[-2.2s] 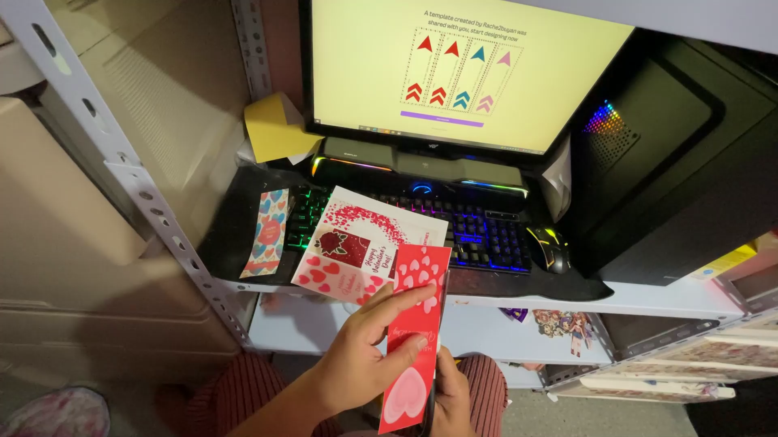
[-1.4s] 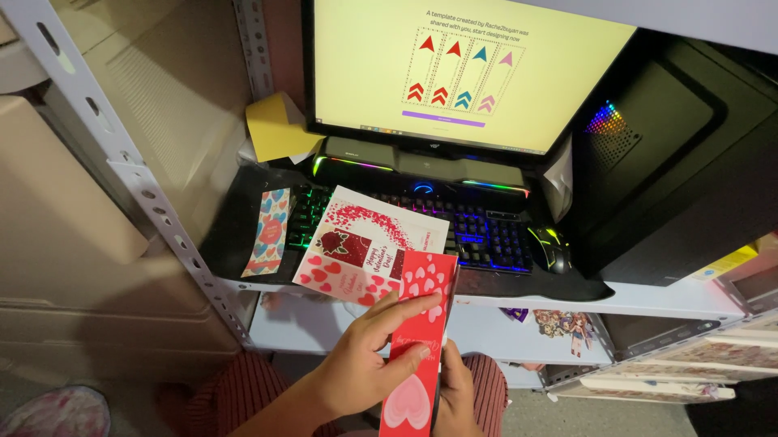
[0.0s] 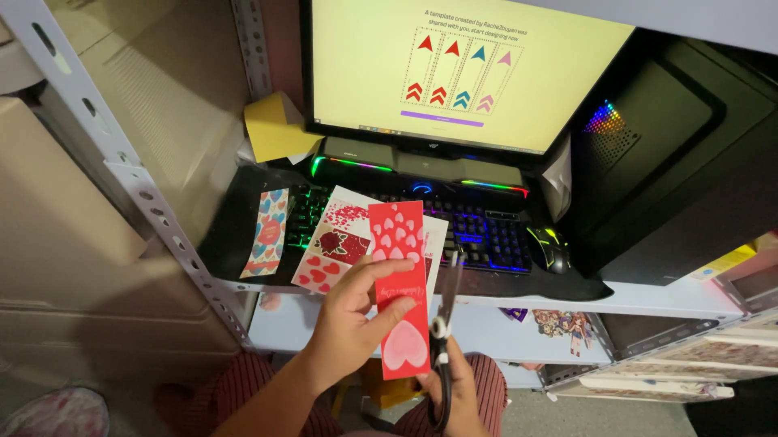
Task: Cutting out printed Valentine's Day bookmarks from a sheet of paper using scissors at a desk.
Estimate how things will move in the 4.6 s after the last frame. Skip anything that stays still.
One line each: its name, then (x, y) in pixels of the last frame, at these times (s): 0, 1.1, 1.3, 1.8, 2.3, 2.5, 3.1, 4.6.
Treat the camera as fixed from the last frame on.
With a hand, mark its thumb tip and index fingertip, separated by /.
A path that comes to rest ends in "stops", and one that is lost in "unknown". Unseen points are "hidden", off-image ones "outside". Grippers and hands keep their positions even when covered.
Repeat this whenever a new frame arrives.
red heart bookmark: (400, 289) (406, 290) (406, 292) (407, 293) (410, 301) (410, 301) (414, 309) (417, 317)
black-handled scissors: (441, 334) (426, 385) (426, 388) (424, 395) (424, 407) (424, 407) (432, 384) (434, 377)
left hand: (408, 300)/(411, 265) (415, 307)/(416, 263) (414, 306)/(419, 262) (416, 308)/(419, 262) (417, 314)/(423, 270) (418, 317)/(424, 272) (422, 324)/(428, 278) (428, 340)/(431, 293)
right hand: (415, 367)/(424, 325) (401, 394)/(406, 351) (400, 394)/(406, 351) (398, 399)/(403, 352) (397, 391)/(410, 348) (399, 397)/(410, 352) (401, 396)/(412, 346) (406, 387)/(414, 343)

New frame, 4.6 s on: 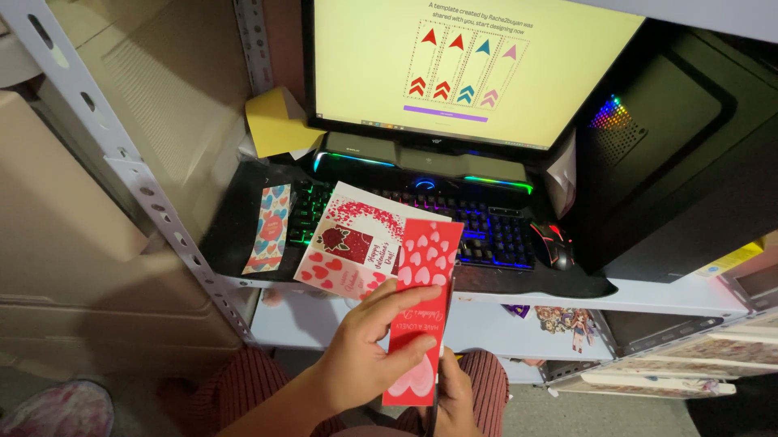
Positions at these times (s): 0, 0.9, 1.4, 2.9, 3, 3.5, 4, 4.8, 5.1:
red heart bookmark: (421, 314) (424, 322) (421, 325) (419, 330) (418, 328) (419, 326) (424, 334) stops
black-handled scissors: (438, 374) (450, 294) (452, 294) (444, 342) (443, 348) (442, 354) (447, 352) (457, 299) (457, 300)
left hand: (432, 338)/(435, 291) (429, 323)/(438, 286) (428, 329)/(438, 293) (428, 334)/(437, 294) (426, 333)/(436, 293) (426, 330)/(437, 292) (430, 336)/(442, 298) (434, 341)/(444, 304) (432, 342)/(444, 305)

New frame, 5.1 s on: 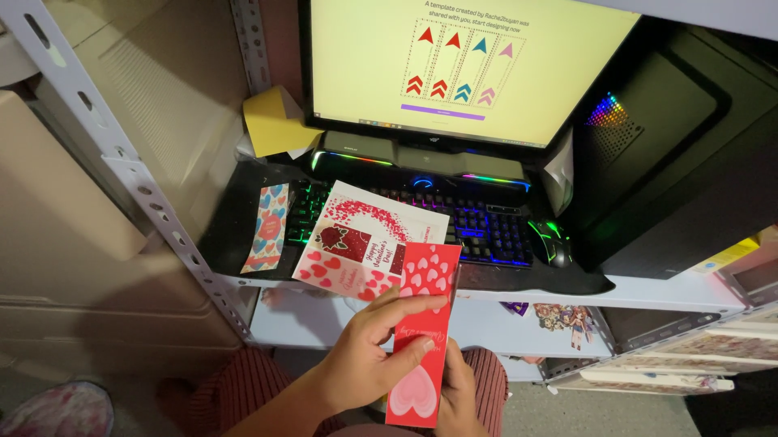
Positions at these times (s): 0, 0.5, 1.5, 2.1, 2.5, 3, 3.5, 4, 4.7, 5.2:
red heart bookmark: (422, 333) (408, 281) (398, 276) (447, 273) (410, 299) (274, 214) (263, 222) stops
black-handled scissors: (455, 297) (462, 313) (496, 307) (566, 227) (503, 231) (509, 239) (510, 244) (509, 259) (518, 293) (424, 350)
printed Valentine bookmark sheet: (370, 240) (370, 240) (370, 240) (370, 240) (370, 240) (370, 240) (395, 222) hidden (415, 210) (404, 175)
left hand: (430, 339)/(441, 302) (413, 292)/(404, 242) (364, 258)/(351, 225) (392, 304)/(387, 267) (379, 321)/(393, 280) (256, 233)/(247, 205) (335, 282)/(304, 237) (326, 242)/(311, 220) (375, 283)/(374, 218) (385, 270)/(361, 208)
right hand: (412, 369)/(418, 336) (442, 342)/(440, 312) (451, 329)/(472, 301) (515, 245)/(539, 224) (464, 260)/(484, 229) (480, 255)/(495, 238) (481, 260)/(495, 241) (479, 278)/(489, 257) (492, 324)/(494, 280) (414, 400)/(396, 340)

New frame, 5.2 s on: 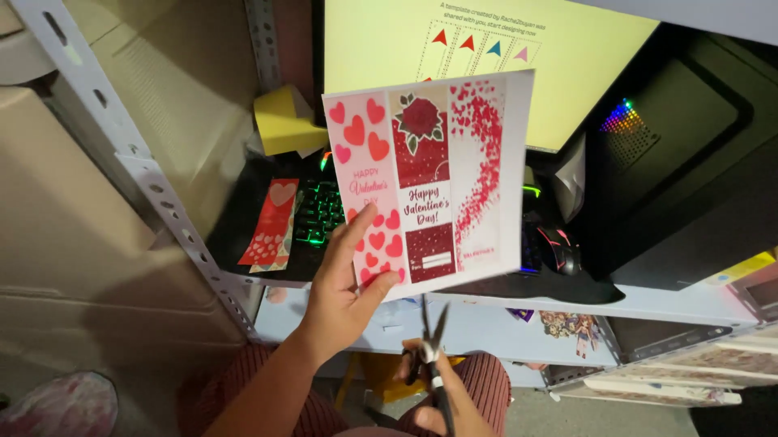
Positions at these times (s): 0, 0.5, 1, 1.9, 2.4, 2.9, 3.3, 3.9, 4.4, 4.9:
printed Valentine bookmark sheet: (429, 188) (446, 212) (449, 212) (465, 234) (457, 248) (467, 258) (473, 266) (466, 268) (461, 274) (446, 284)
left hand: (393, 275)/(371, 211) (404, 299)/(393, 221) (404, 300)/(393, 223) (415, 320)/(408, 243) (404, 291)/(405, 236) (410, 305)/(417, 254) (413, 309)/(420, 259) (416, 314)/(423, 266) (405, 305)/(413, 261) (389, 266)/(425, 248)
right hand: (419, 408)/(402, 345) (417, 399)/(396, 349) (414, 394)/(403, 348) (419, 392)/(408, 342) (405, 385)/(406, 353) (407, 376)/(412, 339) (408, 376)/(434, 315) (409, 368)/(410, 342) (415, 375)/(421, 336) (429, 382)/(427, 350)

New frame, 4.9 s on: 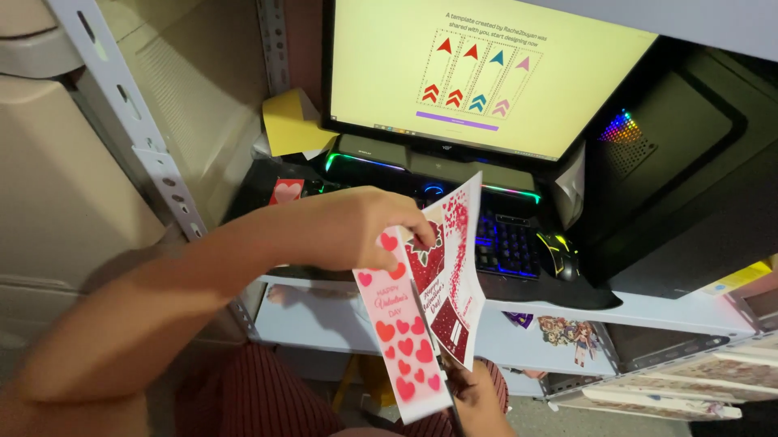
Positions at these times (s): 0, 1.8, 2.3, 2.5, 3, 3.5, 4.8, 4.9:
black-handled scissors: (438, 357) hidden hidden hidden (424, 343) (466, 329) (419, 292) (415, 286)
printed Valentine bookmark sheet: (445, 279) (484, 334) (487, 351) (484, 346) (434, 190) (397, 204) stops
pink heart bookmark: hidden (412, 361) (409, 362) (406, 358) (376, 265) (372, 259) (379, 324) (379, 324)
left hand: (390, 264)/(425, 247) (416, 296)/(453, 277) (415, 307)/(454, 285) (408, 311)/(448, 288) (369, 217)/(393, 184) (345, 219)/(326, 162) (395, 278)/(396, 272) (394, 275)/(394, 271)

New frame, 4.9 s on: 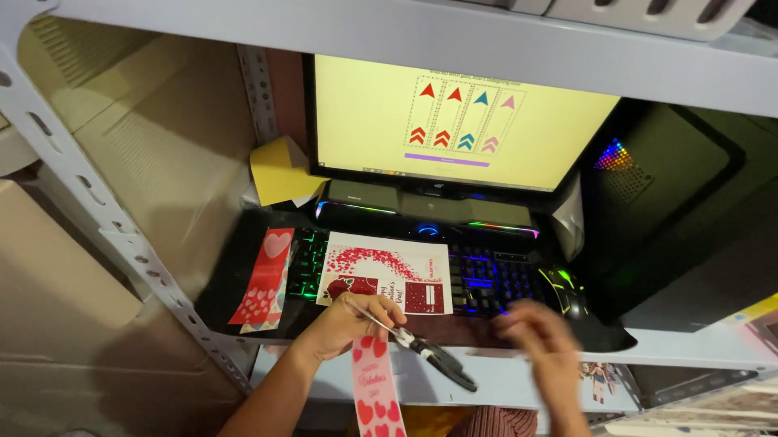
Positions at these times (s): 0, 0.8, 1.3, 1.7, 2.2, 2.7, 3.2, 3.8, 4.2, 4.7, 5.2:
black-handled scissors: (413, 342) (404, 355) stops
left hand: (390, 330)/(390, 327) (398, 336)/(402, 330) stops
right hand: (510, 328)/(509, 320) (552, 299)/(559, 276) (551, 297)/(556, 272) (554, 299)/(555, 274) (555, 298)/(556, 273) (555, 298)/(559, 270) (555, 297)/(558, 272) (557, 296)/(558, 272) (552, 295)/(560, 268) (549, 296)/(553, 274) (549, 296)/(553, 274)

